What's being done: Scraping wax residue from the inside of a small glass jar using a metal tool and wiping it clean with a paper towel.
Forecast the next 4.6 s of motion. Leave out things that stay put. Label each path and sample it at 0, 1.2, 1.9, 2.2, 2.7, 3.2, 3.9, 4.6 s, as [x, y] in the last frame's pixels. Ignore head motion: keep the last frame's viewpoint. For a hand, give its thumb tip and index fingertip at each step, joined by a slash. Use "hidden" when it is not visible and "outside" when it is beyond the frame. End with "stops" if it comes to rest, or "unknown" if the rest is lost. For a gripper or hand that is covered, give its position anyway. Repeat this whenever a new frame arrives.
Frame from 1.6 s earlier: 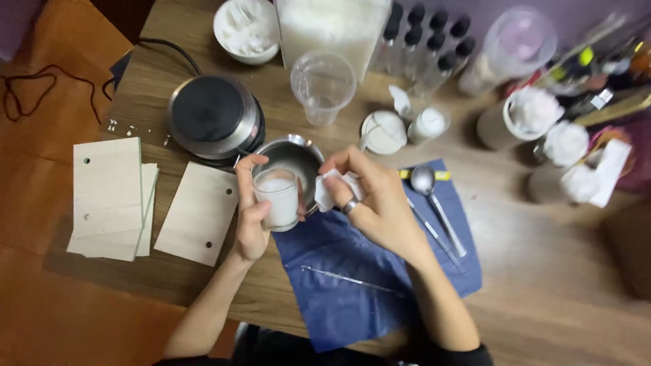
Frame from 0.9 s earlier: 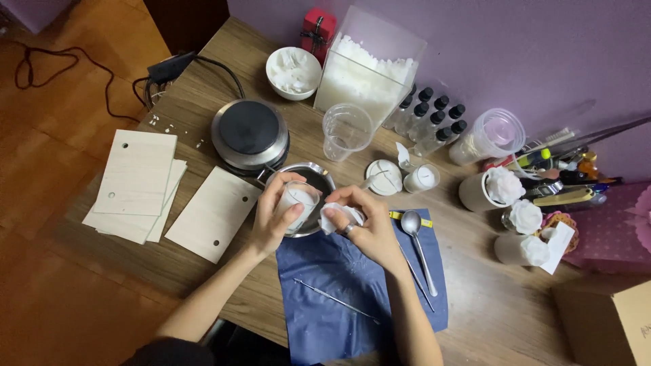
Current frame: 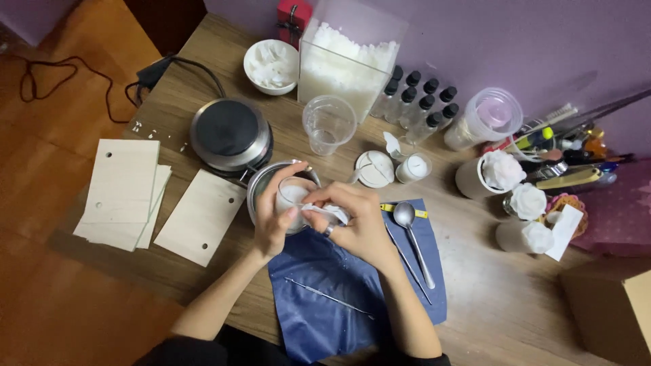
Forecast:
small glass candle jar: [294, 202] [289, 199] [289, 201] [289, 201] [289, 202] [288, 190] [287, 192] [298, 202]
crumpled white paper towel: [329, 212] [319, 212] [321, 215] [321, 215] [321, 216] [346, 186] [337, 196] [343, 201]
left hand: [295, 210]/[302, 162] [290, 211]/[305, 166] [297, 221]/[302, 173] [297, 222]/[302, 172] [295, 221]/[300, 173] [264, 171]/[294, 145] [312, 197]/[278, 172] [302, 191]/[314, 191]
right hand: [300, 215]/[304, 202] [293, 213]/[297, 203] [296, 215]/[297, 207] [296, 215]/[297, 207] [296, 218]/[297, 210] [346, 173]/[349, 164] [316, 195]/[320, 189] [318, 191]/[320, 194]

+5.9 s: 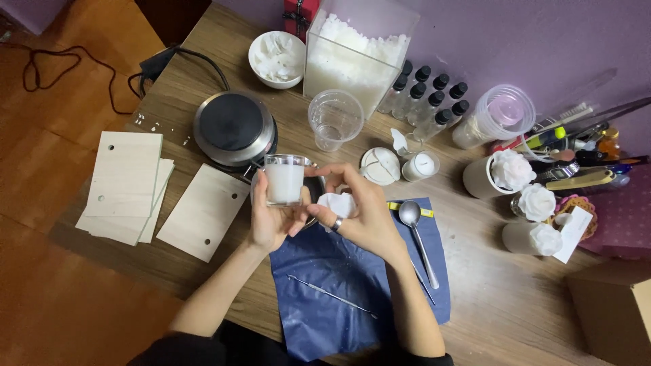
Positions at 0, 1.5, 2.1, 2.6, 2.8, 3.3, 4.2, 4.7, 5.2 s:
small glass candle jar: [284, 180] [287, 177] [274, 182] [287, 204] [308, 213] [310, 217] [310, 224] [309, 228] [305, 231]
crumpled white paper towel: [337, 206] [339, 192] [363, 202] [341, 225] [339, 227] [346, 228] [348, 225] stops
left hand: [256, 168]/[318, 177] [262, 181]/[311, 163] [244, 193]/[293, 169] [328, 200]/[295, 174] [320, 244]/[307, 182] [326, 236]/[302, 177] [322, 251]/[334, 178] [301, 261]/[337, 188] [305, 266]/[328, 193]
right hand: [307, 210]/[316, 174] [334, 202]/[342, 188] [345, 193]/[352, 190] [300, 242]/[314, 198] [297, 245]/[313, 191] [299, 247]/[312, 194] [307, 249]/[311, 202] [305, 253]/[303, 204] [315, 252]/[315, 216]

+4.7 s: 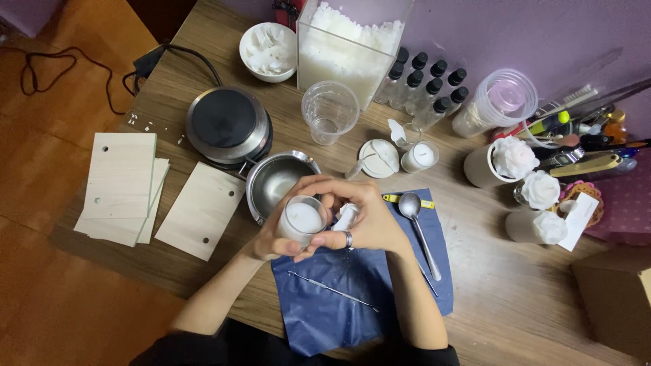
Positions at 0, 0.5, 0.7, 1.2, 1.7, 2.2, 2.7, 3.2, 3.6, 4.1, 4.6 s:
small glass candle jar: [302, 221] [300, 224] [298, 223] [316, 196] [472, 179] [454, 169] stops
crumpled white paper towel: [345, 217] [347, 217] [347, 214] [347, 207] hidden hidden hidden [384, 223] [354, 221] [346, 227] [343, 230]
left hand: [295, 255]/[332, 180] [301, 259]/[323, 185] [303, 256]/[321, 175] [301, 207]/[288, 159] [266, 190]/[275, 213] [267, 164]/[277, 162] [274, 172]/[278, 173] [292, 184]/[300, 184] [341, 219]/[344, 210] [338, 220]/[328, 227] [325, 217]/[328, 219]
right hand: [298, 247]/[295, 197] [309, 246]/[309, 209] [309, 243]/[311, 203] [308, 222]/[321, 172] [452, 191]/[483, 173] [449, 184]/[467, 158] [400, 191]/[406, 181] [358, 232]/[362, 212] [338, 235]/[345, 219] [337, 218]/[346, 216] [327, 233]/[342, 223]

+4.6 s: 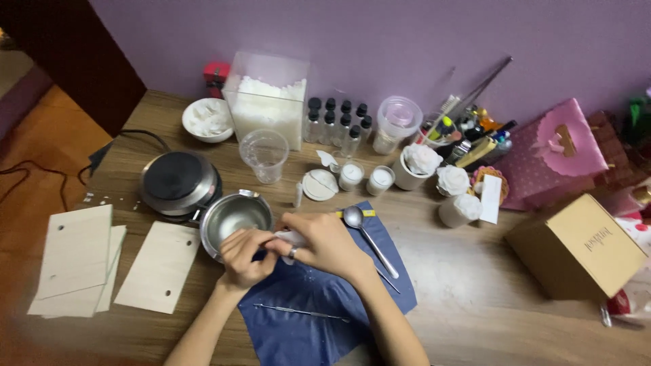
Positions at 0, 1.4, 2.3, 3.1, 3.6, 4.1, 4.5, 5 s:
crumpled white paper towel: [289, 242] [262, 240] [259, 251] [320, 222] [372, 217] [372, 221] [373, 221] [415, 210]
steel melting pot with black handle: [237, 226] [237, 226] [237, 226] [237, 226] [234, 237] [235, 229] [168, 169] [166, 158]
left hand: [273, 236]/[275, 239] [263, 237]/[255, 225] [264, 242]/[258, 241] [277, 256]/[295, 252] [277, 261]/[278, 251] [259, 287]/[272, 281] [167, 219]/[181, 211] [127, 195]/[173, 200]
right hand: [272, 245]/[284, 235] [297, 237]/[290, 222] [287, 246]/[282, 234] [339, 224]/[329, 212] [343, 208]/[361, 217] [338, 212]/[354, 218] [340, 211]/[353, 215] [385, 195]/[389, 204]

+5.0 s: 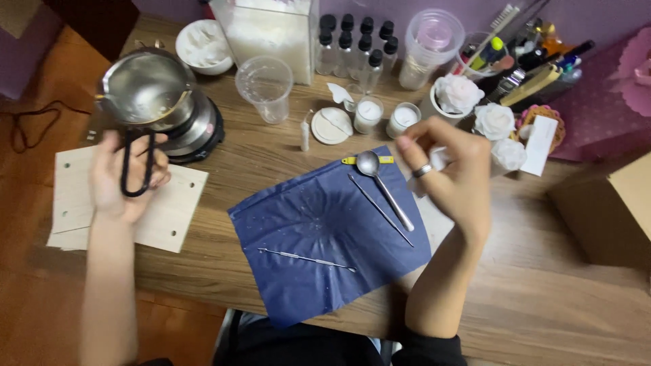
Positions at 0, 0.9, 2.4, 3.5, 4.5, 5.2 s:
crumpled white paper towel: [437, 159] [455, 207] stops
small wax stick with wick: [305, 135] [304, 132] [301, 166] [290, 171] hidden [280, 184]
left hand: [113, 132]/[166, 139] [314, 144]/[305, 128] [298, 169]/[310, 165] [308, 173]/[303, 166] [283, 157]/[281, 154] [256, 138]/[246, 130]
right hand: [400, 138]/[405, 150] [456, 159]/[474, 137] [310, 145]/[313, 153] [309, 164]/[310, 164] [240, 119]/[243, 120] [187, 190]/[192, 189]

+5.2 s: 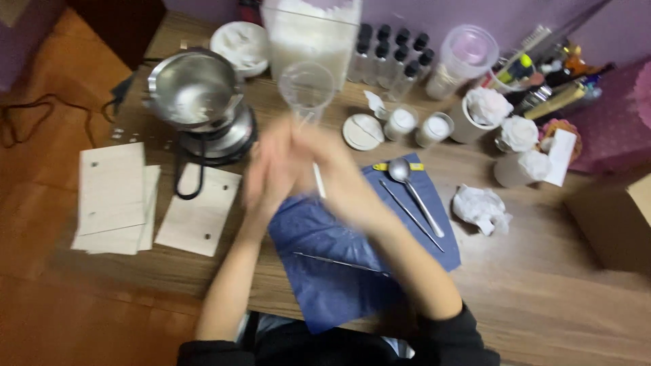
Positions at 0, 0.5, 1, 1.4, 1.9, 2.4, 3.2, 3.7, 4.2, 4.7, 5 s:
small wax stick with wick: [319, 181] [301, 134] [298, 132] [305, 151] [330, 128] [327, 129] stops
pale wooden board with two holes: [198, 209] [198, 209] [198, 209] [198, 209] [198, 209] [201, 206] [110, 206] [123, 197] stops
left hand: [297, 134]/[288, 127] [297, 134]/[299, 133] [296, 134]/[295, 131] [304, 143]/[300, 138] [269, 206]/[238, 169] [234, 213]/[190, 167] [140, 201]/[77, 175] [190, 207]/[135, 201] [365, 204]/[372, 201] [375, 179]/[375, 179] [352, 199]/[352, 200]

